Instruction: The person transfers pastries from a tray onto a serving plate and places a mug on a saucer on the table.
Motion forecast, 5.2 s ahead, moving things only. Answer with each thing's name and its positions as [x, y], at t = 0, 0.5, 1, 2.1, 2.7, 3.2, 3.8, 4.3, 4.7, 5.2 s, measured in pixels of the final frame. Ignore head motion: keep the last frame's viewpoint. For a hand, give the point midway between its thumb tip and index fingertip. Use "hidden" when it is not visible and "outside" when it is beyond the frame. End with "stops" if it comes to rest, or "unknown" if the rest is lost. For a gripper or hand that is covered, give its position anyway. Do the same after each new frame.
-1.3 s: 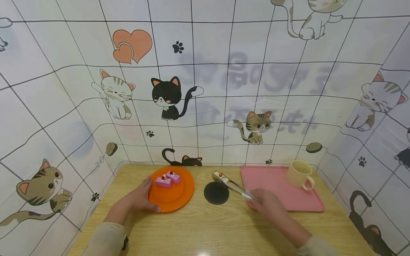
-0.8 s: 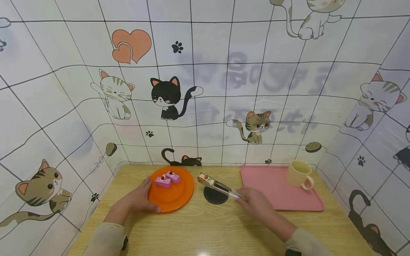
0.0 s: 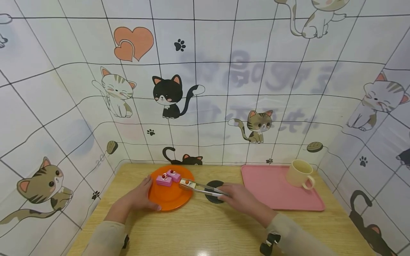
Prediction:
metal tongs: [205, 190] [196, 189] [190, 190] [185, 192] [185, 193] [187, 191] [198, 191] [215, 193] [224, 195] [236, 200]
yellow pastry with red topping: [188, 183] [179, 184] [174, 186] [168, 190] stops
right hand: [219, 195] [211, 195] [205, 194] [199, 197] [200, 197] [202, 195] [213, 196] [230, 198] [239, 200] [253, 208]

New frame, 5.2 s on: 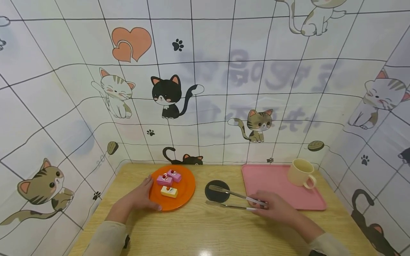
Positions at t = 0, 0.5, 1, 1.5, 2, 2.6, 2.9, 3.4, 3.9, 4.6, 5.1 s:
metal tongs: [236, 200] [249, 206] [263, 211] [271, 214] [278, 217] [285, 217] [287, 218] [288, 217] [289, 217] stops
right hand: [253, 208] [265, 212] [278, 216] [285, 218] [295, 221] [301, 221] [301, 219] [301, 218] [301, 218] [316, 184] [318, 180]

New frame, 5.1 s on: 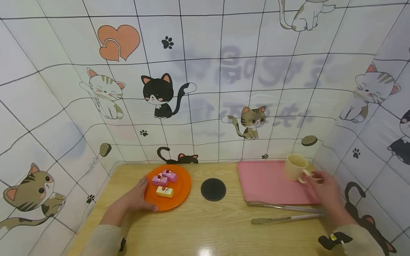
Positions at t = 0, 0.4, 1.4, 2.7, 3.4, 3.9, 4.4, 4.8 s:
cream mug: [295, 168] [295, 168] [294, 168] [284, 167] [271, 166] [263, 168] [256, 169] [250, 170]
right hand: [312, 175] [308, 175] [307, 176] [299, 173] [287, 174] [279, 175] [272, 176] [266, 177]

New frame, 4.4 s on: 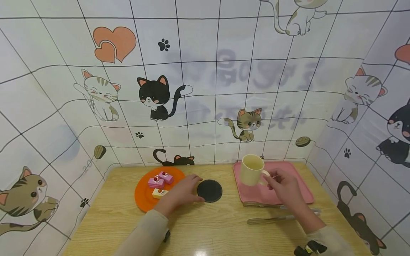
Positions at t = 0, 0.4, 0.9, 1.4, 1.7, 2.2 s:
cream mug: [252, 170] [247, 171] [238, 172] [226, 176] [220, 178] hidden
right hand: [267, 176] [262, 177] [253, 179] [240, 182] [234, 184] unknown

